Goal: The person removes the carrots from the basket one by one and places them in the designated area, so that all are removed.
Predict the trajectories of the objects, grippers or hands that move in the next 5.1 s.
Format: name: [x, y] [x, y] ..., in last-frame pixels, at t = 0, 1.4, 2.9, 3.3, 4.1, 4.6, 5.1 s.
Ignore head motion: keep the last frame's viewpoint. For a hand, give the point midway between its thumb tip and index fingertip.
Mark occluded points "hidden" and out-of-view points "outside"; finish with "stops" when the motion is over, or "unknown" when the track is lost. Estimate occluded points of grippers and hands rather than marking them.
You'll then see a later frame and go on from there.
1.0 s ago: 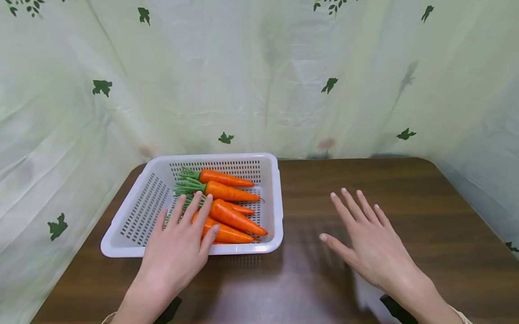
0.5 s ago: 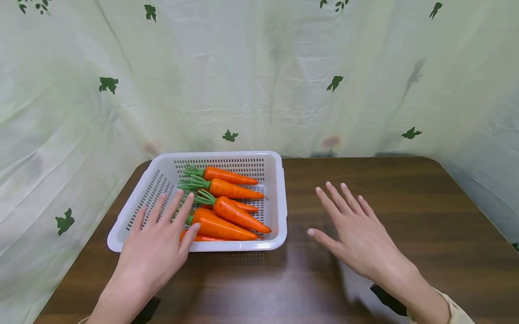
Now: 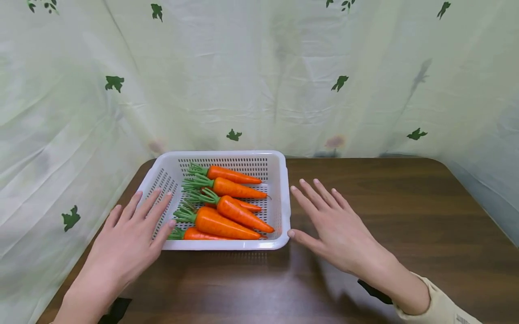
orange carrot with green top: [239, 212] [239, 212] [237, 212] [238, 212] [232, 188] [240, 177] [262, 166]
left hand: [166, 210] [128, 211] [122, 215] stops
right hand: [283, 210] [247, 199] [223, 206] [223, 206] [217, 181] [228, 167] [254, 156]

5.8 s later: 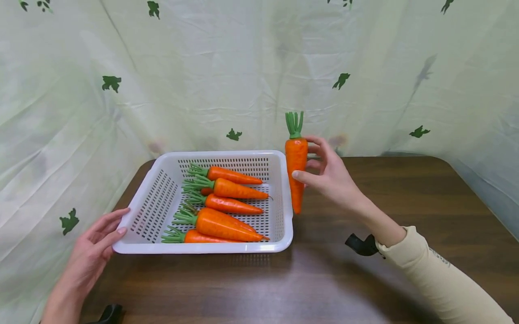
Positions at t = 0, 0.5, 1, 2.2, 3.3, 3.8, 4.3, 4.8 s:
orange carrot with green top: [297, 168] [311, 179] [315, 195] [320, 203] stops
right hand: [289, 155] [302, 167] [305, 183] [310, 190] [312, 180] [291, 180] [260, 195] [232, 213]

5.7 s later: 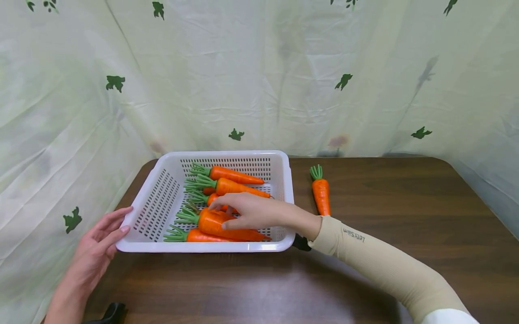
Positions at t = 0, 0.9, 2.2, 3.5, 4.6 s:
orange carrot with green top: [225, 227] [225, 224] [225, 190] [270, 165] [313, 180]
right hand: [210, 219] [209, 219] [214, 181] [265, 155] [308, 171]

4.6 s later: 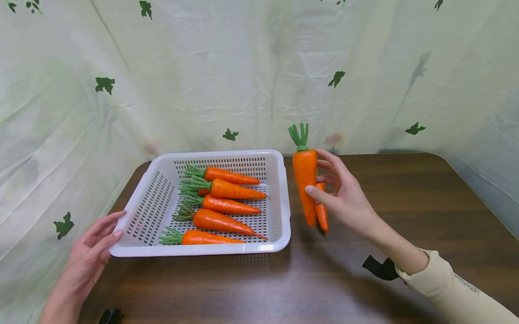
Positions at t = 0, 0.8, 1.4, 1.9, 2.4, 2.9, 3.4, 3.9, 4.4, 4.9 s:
orange carrot with green top: [307, 180] [332, 193] [338, 200] [340, 202] [337, 201] [335, 200] stops
right hand: [302, 170] [326, 180] [330, 187] [331, 190] [328, 190] [329, 189] [328, 183] [308, 180] [287, 184] [262, 188]

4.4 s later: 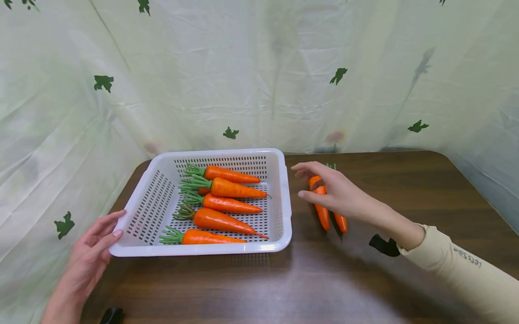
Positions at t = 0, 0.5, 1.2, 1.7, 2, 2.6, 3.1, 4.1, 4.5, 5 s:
orange carrot with green top: [234, 189] [234, 189] [234, 189] [234, 189] [233, 189] [233, 196] [233, 198] [229, 185] [233, 175] [244, 172]
right hand: [288, 183] [263, 187] [236, 191] [225, 186] [222, 186] [216, 191] [217, 192] [213, 177] [220, 164] [234, 158]

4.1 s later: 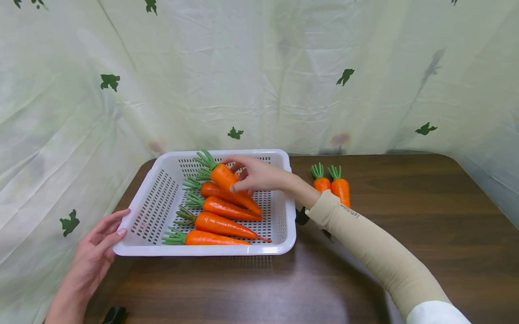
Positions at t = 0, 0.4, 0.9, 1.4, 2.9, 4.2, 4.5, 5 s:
orange carrot with green top: [233, 185] [238, 175] [248, 173] [263, 181] [332, 187] [364, 205] [362, 208] [360, 207]
right hand: [218, 178] [225, 164] [239, 158] [253, 165] [325, 172] [355, 189] [353, 194] [350, 192]

